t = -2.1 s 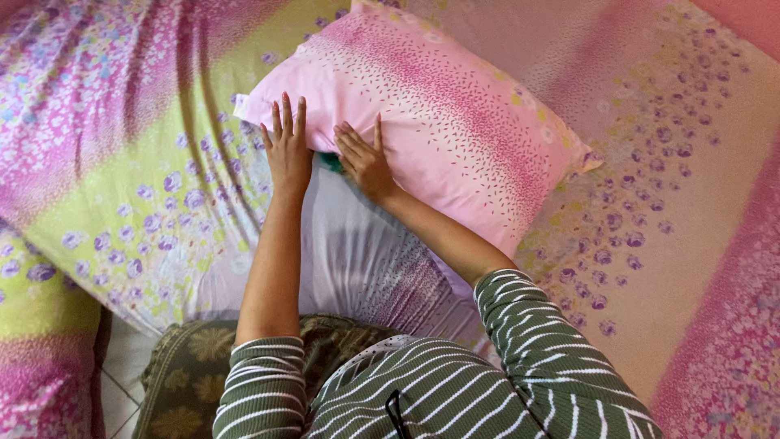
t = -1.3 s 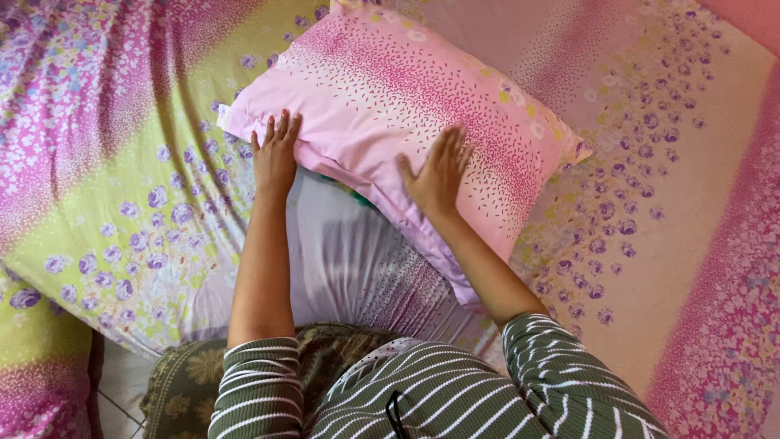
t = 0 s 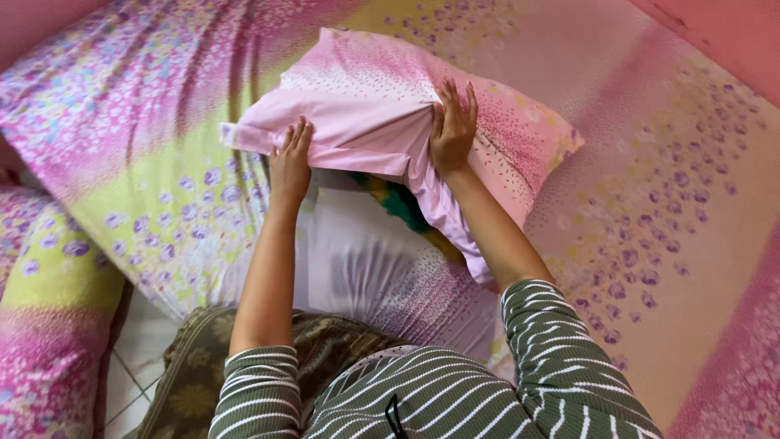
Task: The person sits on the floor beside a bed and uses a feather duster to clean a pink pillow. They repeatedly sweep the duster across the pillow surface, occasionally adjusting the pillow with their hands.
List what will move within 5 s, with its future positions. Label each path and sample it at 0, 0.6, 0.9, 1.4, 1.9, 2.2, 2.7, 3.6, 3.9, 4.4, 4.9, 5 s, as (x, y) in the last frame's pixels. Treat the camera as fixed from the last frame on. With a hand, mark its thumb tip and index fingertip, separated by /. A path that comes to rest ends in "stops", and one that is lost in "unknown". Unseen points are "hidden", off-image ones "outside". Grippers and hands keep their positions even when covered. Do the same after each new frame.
pink speckled pillow: (408, 128) (211, 170) (144, 221) (145, 235) (155, 220) (168, 216) (194, 223) (175, 176) (191, 185) (172, 182) (181, 175) (175, 183)
left hand: (295, 157)/(308, 124) (156, 236)/(134, 197) (113, 302)/(90, 261) (139, 330)/(133, 285) (134, 252)/(95, 245) (107, 243)/(74, 238) (131, 267)/(110, 258) (114, 232)/(104, 226) (149, 241)/(126, 233) (163, 239)/(121, 237) (229, 221)/(197, 210) (244, 217)/(212, 205)
right hand: (436, 103)/(439, 91) (232, 111)/(223, 87) (159, 162)/(151, 154) (208, 196)/(195, 185) (229, 159)/(236, 133) (252, 150)/(267, 119) (275, 163)/(279, 148) (254, 87)/(252, 69) (276, 122)/(276, 103) (265, 143)/(267, 118) (279, 167)/(276, 144) (284, 169)/(282, 145)

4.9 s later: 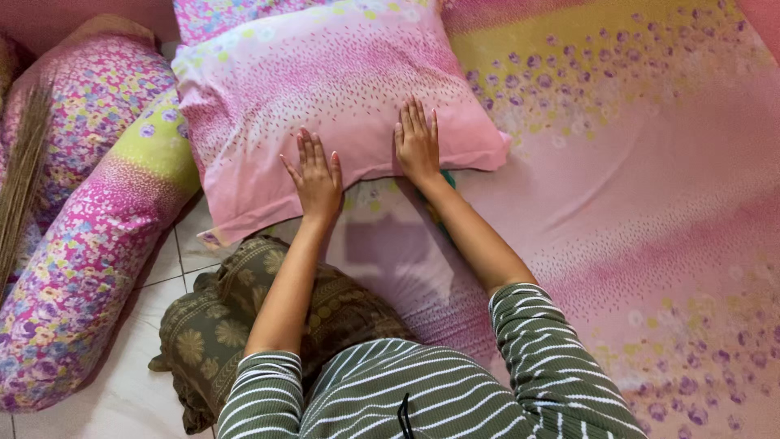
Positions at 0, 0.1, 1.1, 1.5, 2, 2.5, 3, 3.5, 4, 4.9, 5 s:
green and yellow feather duster: (439, 207) (439, 207) (402, 199) (319, 188) (271, 163) (204, 78) (270, 68) (231, 2) (219, 95) (196, 106) (176, 118)
left hand: (335, 157)/(313, 135) (348, 159)/(327, 136) (350, 167)/(348, 129) (282, 152)/(287, 123) (232, 165)/(190, 145) (262, 155)/(223, 133) (291, 164)/(264, 142) (298, 166)/(272, 144) (298, 173)/(273, 151) (297, 176)/(271, 152) (297, 179)/(274, 158)
right hand: (398, 127)/(404, 104) (401, 130)/(409, 107) (355, 164)/(357, 144) (340, 193)/(353, 139) (398, 122)/(393, 115) (368, 114)/(368, 98) (354, 164)/(351, 133) (345, 147)/(353, 114) (324, 187)/(322, 152) (317, 190)/(306, 155) (307, 183)/(292, 158)

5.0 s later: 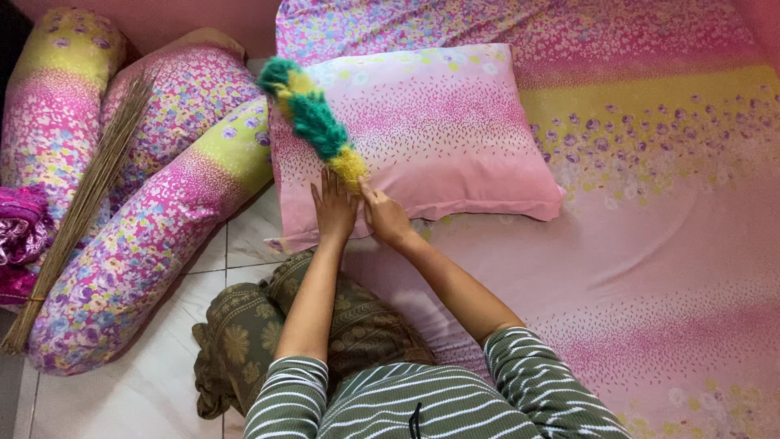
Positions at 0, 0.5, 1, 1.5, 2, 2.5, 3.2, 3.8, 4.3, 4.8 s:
green and yellow feather duster: (317, 124) (324, 117) (334, 77) (377, 109) (430, 35) (387, 104) (400, 101) (406, 66) (416, 100) (455, 41)
right hand: (367, 200)/(359, 174) (369, 208)/(362, 171) (381, 184)/(384, 159) (399, 198)/(407, 164) (419, 159)/(430, 129) (406, 194)/(412, 162) (418, 189)/(425, 156) (426, 170)/(434, 138) (435, 186)/(442, 161) (445, 153)/(463, 129)

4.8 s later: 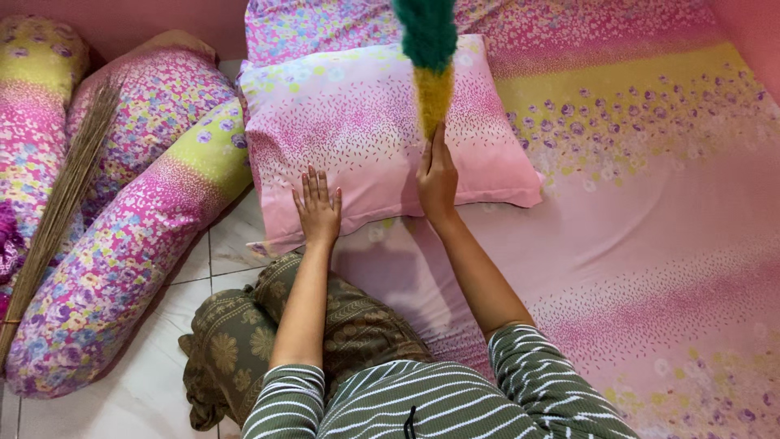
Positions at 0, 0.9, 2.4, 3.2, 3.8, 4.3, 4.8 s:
green and yellow feather duster: (429, 39) (383, 72) (422, 103) (423, 100) (429, 50) (423, 86) (468, 15)
right hand: (426, 151)/(443, 126) (413, 162)/(418, 138) (445, 181)/(449, 159) (444, 179)/(448, 157) (436, 155)/(450, 130) (443, 163)/(445, 152) (449, 154)/(469, 130)

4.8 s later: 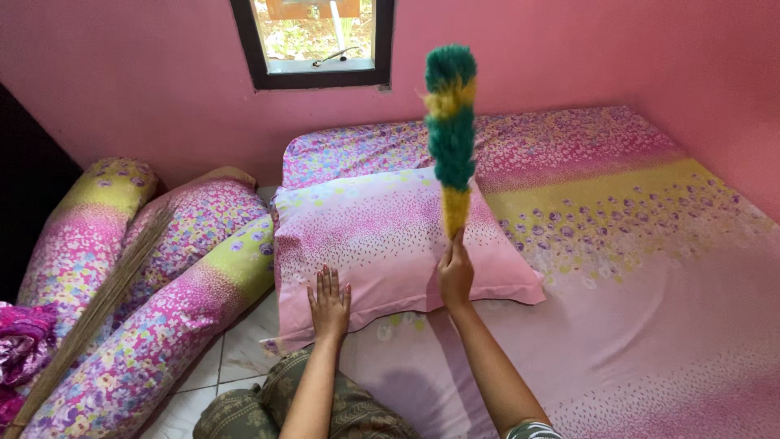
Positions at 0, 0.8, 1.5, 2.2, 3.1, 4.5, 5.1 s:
green and yellow feather duster: (452, 146) (484, 112) (421, 198) (387, 212) (358, 210) (358, 200) (412, 127)
right hand: (448, 249)/(463, 229) (469, 221)/(485, 206) (444, 253)/(447, 238) (415, 285)/(416, 256) (396, 282)/(395, 248) (391, 266)/(388, 237) (412, 232)/(425, 207)

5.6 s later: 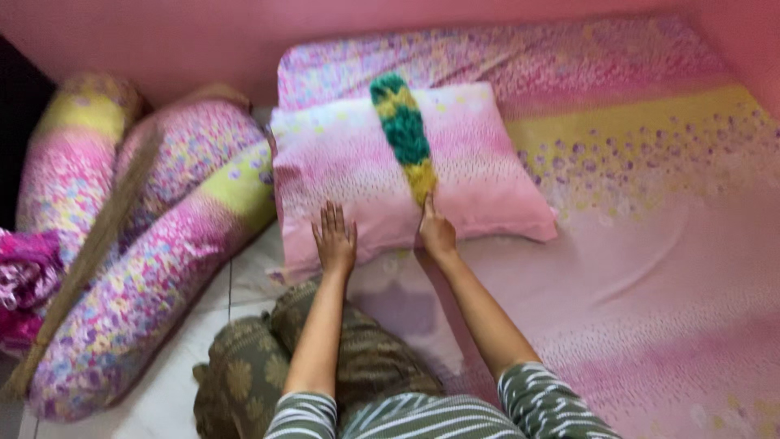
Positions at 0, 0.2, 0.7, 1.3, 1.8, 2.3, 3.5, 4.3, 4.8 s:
green and yellow feather duster: (406, 138) (408, 137) (441, 130) (434, 140) (406, 145) (402, 144) (362, 121) (346, 133) (389, 143)
right hand: (429, 217)/(432, 191) (431, 208)/(436, 184) (444, 216)/(453, 186) (452, 209)/(460, 188) (430, 223)/(436, 195) (427, 226)/(432, 200) (399, 200)/(401, 173) (394, 200)/(390, 174) (420, 218)/(424, 191)

